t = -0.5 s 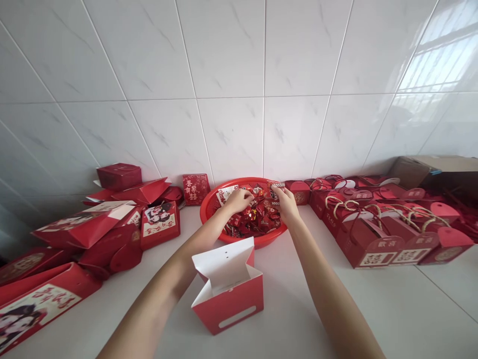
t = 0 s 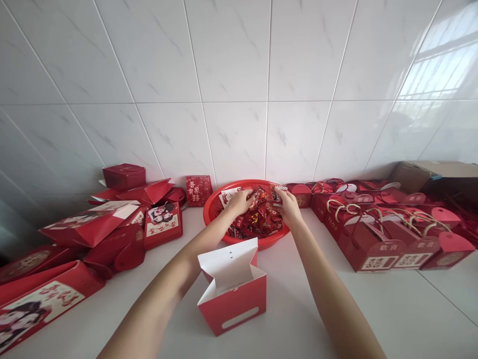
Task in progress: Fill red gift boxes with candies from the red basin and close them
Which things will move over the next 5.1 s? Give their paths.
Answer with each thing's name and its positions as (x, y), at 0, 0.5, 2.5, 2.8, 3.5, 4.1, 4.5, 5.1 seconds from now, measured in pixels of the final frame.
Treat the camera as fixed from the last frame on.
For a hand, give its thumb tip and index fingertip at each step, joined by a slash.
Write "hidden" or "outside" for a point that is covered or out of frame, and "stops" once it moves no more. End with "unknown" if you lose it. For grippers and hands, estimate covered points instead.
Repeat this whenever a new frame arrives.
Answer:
red and gold wrapped candy: hidden hidden hidden hidden (248, 191) (249, 204) (249, 204) hidden
left hand: (253, 198)/(255, 200) (252, 192)/(263, 187) unknown

